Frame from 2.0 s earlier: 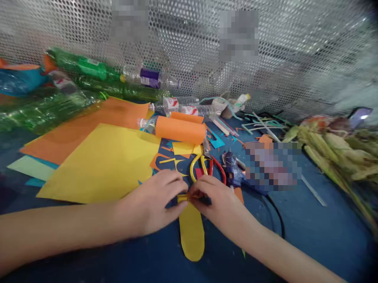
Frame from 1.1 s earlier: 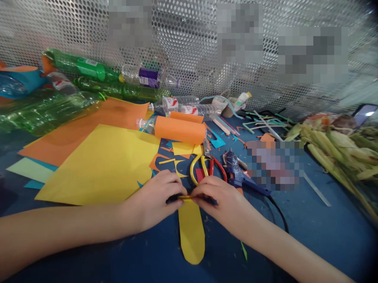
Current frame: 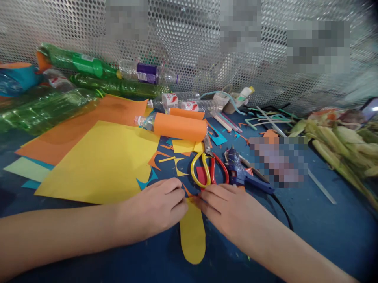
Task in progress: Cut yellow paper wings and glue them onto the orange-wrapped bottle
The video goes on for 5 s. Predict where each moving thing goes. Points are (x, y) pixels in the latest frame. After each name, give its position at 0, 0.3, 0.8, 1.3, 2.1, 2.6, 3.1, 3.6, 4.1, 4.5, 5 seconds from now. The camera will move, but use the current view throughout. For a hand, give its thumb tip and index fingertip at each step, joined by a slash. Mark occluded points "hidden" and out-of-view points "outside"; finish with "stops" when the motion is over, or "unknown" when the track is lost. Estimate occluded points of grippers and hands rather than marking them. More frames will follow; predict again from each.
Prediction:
yellow paper wing: (193, 230) (192, 231) (191, 229) (187, 222) (188, 222) (189, 217) (189, 218) (187, 225) (189, 232) (189, 235) (189, 216)
left hand: (181, 205)/(182, 207) (180, 206)/(180, 211) (179, 197)/(186, 199) (184, 193)/(187, 196) (185, 193)/(191, 194) (182, 189)/(191, 188) (184, 190)/(189, 190) (186, 194)/(192, 197) (186, 203)/(197, 205) (187, 204)/(199, 203) (184, 186)/(192, 186)
right hand: (205, 207)/(199, 206) (210, 208)/(206, 211) (201, 197)/(200, 199) (199, 201)/(194, 191) (203, 201)/(196, 192) (205, 199)/(194, 191) (206, 199)/(197, 190) (205, 205)/(196, 195) (202, 207)/(197, 202) (203, 208)/(198, 204) (205, 194)/(198, 189)

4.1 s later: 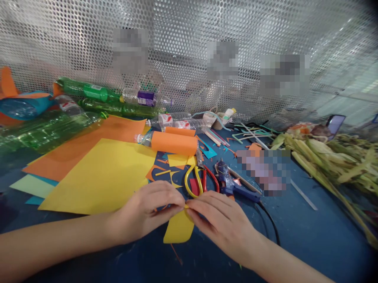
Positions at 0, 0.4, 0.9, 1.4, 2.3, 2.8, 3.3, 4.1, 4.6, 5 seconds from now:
yellow paper wing: (180, 226) (180, 228) (180, 215) (180, 220) (182, 195) (173, 223) (172, 229) (171, 223) stops
yellow paper wing: (181, 160) (181, 160) (181, 160) (181, 160) (181, 160) (181, 160) (181, 160) (176, 171) (174, 168) (176, 170)
thin yellow paper strip: (162, 173) (162, 173) (162, 173) (162, 173) hidden hidden hidden hidden (188, 174) (189, 179)
scissors with yellow and red handles: (201, 173) (201, 173) (201, 173) (201, 173) (201, 173) (201, 173) (201, 173) (201, 173) (204, 159) (204, 147)
left hand: (179, 208)/(188, 210) (180, 210)/(190, 208) (177, 194)/(184, 194) (180, 196)/(182, 197) (165, 168)/(171, 164) (164, 172)/(162, 175) (181, 205)/(184, 205) (169, 179)/(169, 180) (162, 172)/(164, 172) (165, 179)/(166, 179)
right hand: (192, 212)/(188, 207) (193, 212)/(188, 209) (195, 201)/(189, 196) (192, 202)/(188, 199) (200, 187)/(196, 183) (189, 201)/(182, 196) (189, 205)/(184, 204) (195, 197)/(188, 196) (200, 176)/(192, 176) (202, 156)/(199, 157)

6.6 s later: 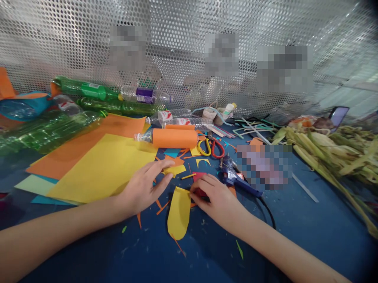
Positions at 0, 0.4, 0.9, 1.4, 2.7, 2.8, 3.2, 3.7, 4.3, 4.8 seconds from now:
yellow paper wing: (180, 212) (199, 185) (195, 164) stops
yellow paper wing: (175, 169) (174, 169) (181, 187) (178, 191) (175, 188) stops
blue hot glue gun: (233, 176) (233, 176) (232, 177) (231, 178) (210, 199) (209, 201) (210, 202) (215, 198) (217, 193) (230, 177)
left hand: (170, 176)/(173, 165) (170, 174)/(172, 167) (182, 212)/(184, 200) (177, 206)/(181, 200) (170, 197)/(181, 208) (171, 198)/(181, 207) (171, 199)/(182, 206) (171, 199)/(180, 206) (172, 198)/(181, 206) (173, 200)/(178, 208)
right hand: (195, 193)/(194, 195) (212, 173)/(209, 171) (207, 174)/(202, 169) (240, 185)/(235, 179) (205, 205)/(219, 225) (205, 209)/(215, 227) (206, 212)/(211, 226) (209, 207)/(209, 216) (212, 202)/(210, 208) (232, 189)/(232, 177)

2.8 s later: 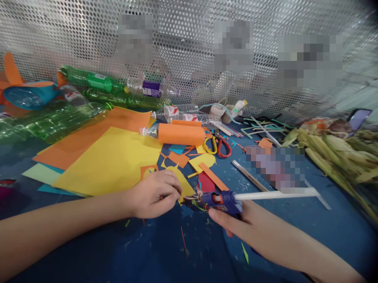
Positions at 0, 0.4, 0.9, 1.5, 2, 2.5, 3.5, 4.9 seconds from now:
thin yellow paper strip: (194, 175) (194, 175) (194, 175) (194, 175) (194, 175) (193, 174) (181, 202) (182, 204)
blue hot glue gun: (219, 202) (219, 203) (225, 200) (227, 195) (239, 178) (237, 180) (233, 185) (233, 185)
left hand: (176, 195)/(186, 206) (177, 197)/(188, 204) (177, 196)/(186, 204) (178, 196)/(186, 204) (179, 197)/(183, 206) (179, 199)/(180, 208) (178, 186)/(177, 207) (179, 194)/(179, 205)
right hand: (212, 210)/(222, 228) (213, 212)/(218, 227) (217, 208)/(215, 216) (220, 203)/(217, 209) (240, 190)/(240, 178) (207, 176)/(200, 172) (188, 205)/(182, 206) (195, 203)/(186, 205)

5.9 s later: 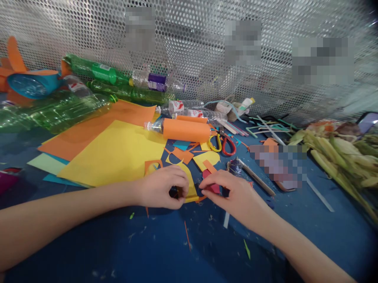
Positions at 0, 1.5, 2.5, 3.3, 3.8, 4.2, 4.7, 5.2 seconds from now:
yellow paper wing: (187, 182) (187, 180) (187, 179) (196, 175) (195, 179) (195, 180) (196, 174) (200, 182)
thin yellow paper strip: (191, 198) (190, 197) (193, 195) (199, 184) (194, 191) (195, 191) hidden hidden
left hand: (182, 197)/(183, 200) (186, 196)/(184, 200) (185, 199)/(187, 199) (191, 185)/(195, 183) (192, 191)/(197, 191) (191, 190)/(196, 193) (192, 176)/(191, 178) (192, 174)/(191, 181)
right hand: (206, 190)/(201, 189) (196, 195)/(194, 198) (209, 189)/(198, 187) (208, 186)/(203, 187) (202, 194)/(196, 191) (203, 195)/(197, 193) (210, 182)/(204, 180) (212, 177)/(210, 182)

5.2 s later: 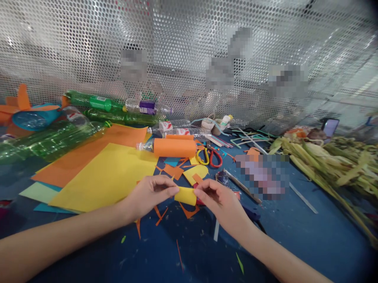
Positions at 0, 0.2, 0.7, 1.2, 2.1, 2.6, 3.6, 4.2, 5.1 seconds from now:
yellow paper wing: (185, 196) (186, 196) (183, 199) (182, 202) (181, 202) (182, 202) (178, 209) (183, 207) (185, 198)
left hand: (178, 188)/(178, 195) (177, 187)/(180, 193) (178, 193)/(178, 195) (178, 192)/(178, 195) (178, 193)/(178, 196) (179, 194)/(180, 195) (181, 212)/(185, 209) (179, 207)/(183, 208) (175, 201)/(179, 201)
right hand: (196, 190)/(196, 195) (197, 188)/(197, 195) (195, 191)/(195, 197) (192, 192)/(194, 199) (191, 199)/(194, 204) (192, 199)/(194, 203) (190, 214)/(186, 213) (191, 213)/(194, 212) (197, 200)/(195, 202)

